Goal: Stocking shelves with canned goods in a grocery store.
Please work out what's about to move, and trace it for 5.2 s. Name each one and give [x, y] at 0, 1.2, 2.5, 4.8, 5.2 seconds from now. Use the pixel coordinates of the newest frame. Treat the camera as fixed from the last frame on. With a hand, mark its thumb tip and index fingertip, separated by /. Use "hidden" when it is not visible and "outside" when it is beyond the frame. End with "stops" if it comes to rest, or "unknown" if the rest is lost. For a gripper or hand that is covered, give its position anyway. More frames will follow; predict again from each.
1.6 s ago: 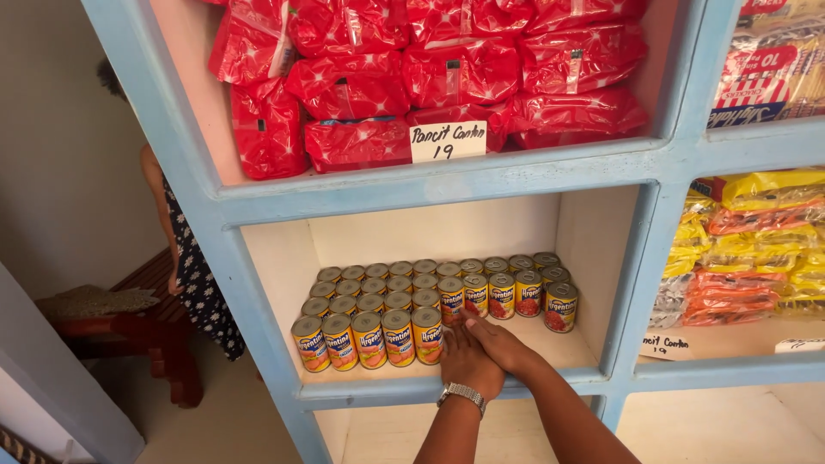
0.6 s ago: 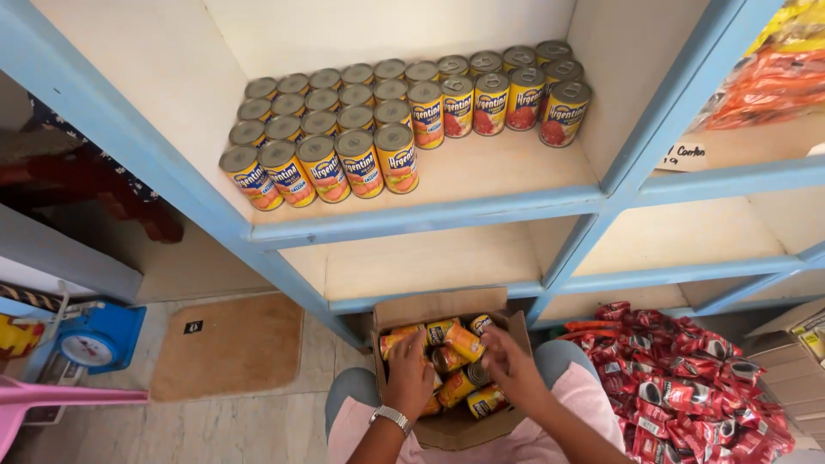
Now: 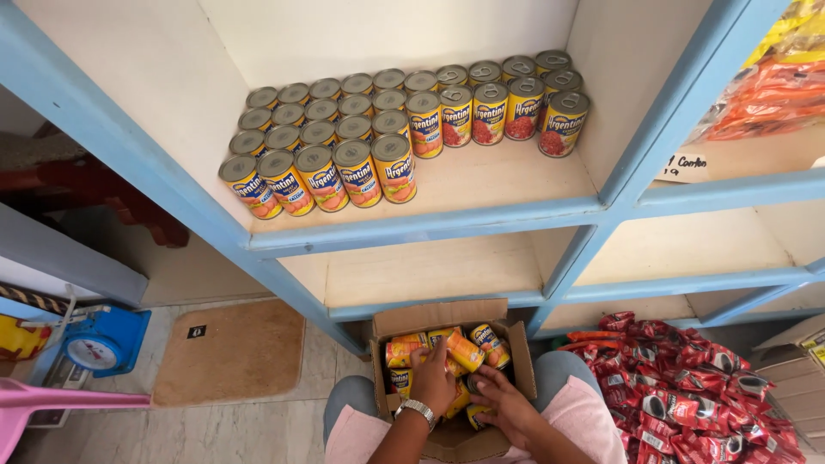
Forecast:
yellow and red Argentina can: [464, 351] [464, 374] [458, 381] [507, 272] [528, 216]
left hand: [447, 373]/[442, 335] [458, 392]/[449, 380] [447, 383]/[446, 388] [496, 276]/[487, 266] [515, 220]/[507, 206]
right hand: [480, 383]/[477, 369] [480, 385]/[485, 363] [478, 383]/[485, 367] [517, 299]/[531, 269] [531, 252]/[548, 219]

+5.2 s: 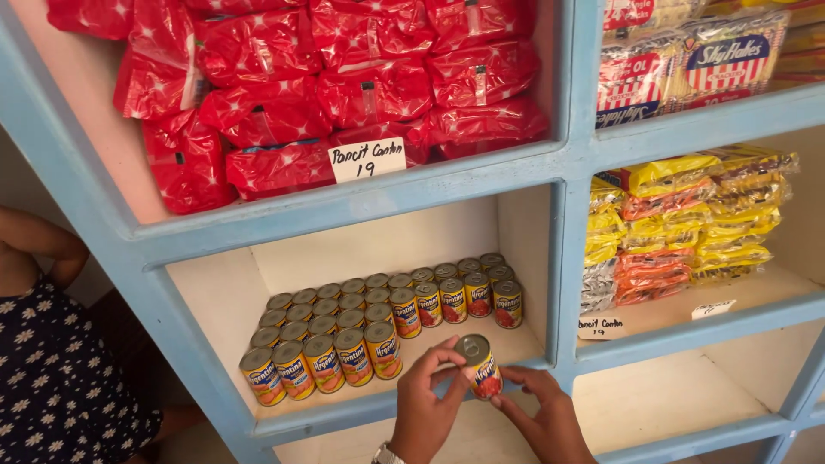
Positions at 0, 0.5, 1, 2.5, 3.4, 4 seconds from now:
yellow and red Argentina can: [480, 366] [473, 329] [481, 327] [492, 316] stops
left hand: [470, 370]/[462, 359] [469, 327]/[461, 320] [473, 323]/[469, 317] [481, 345]/[476, 310] [484, 352]/[476, 309] [483, 352]/[479, 307]
right hand: [496, 402]/[504, 371] [485, 354]/[491, 330] [488, 349]/[498, 334] [504, 343]/[506, 330] [505, 350]/[506, 327] [507, 353]/[511, 334]

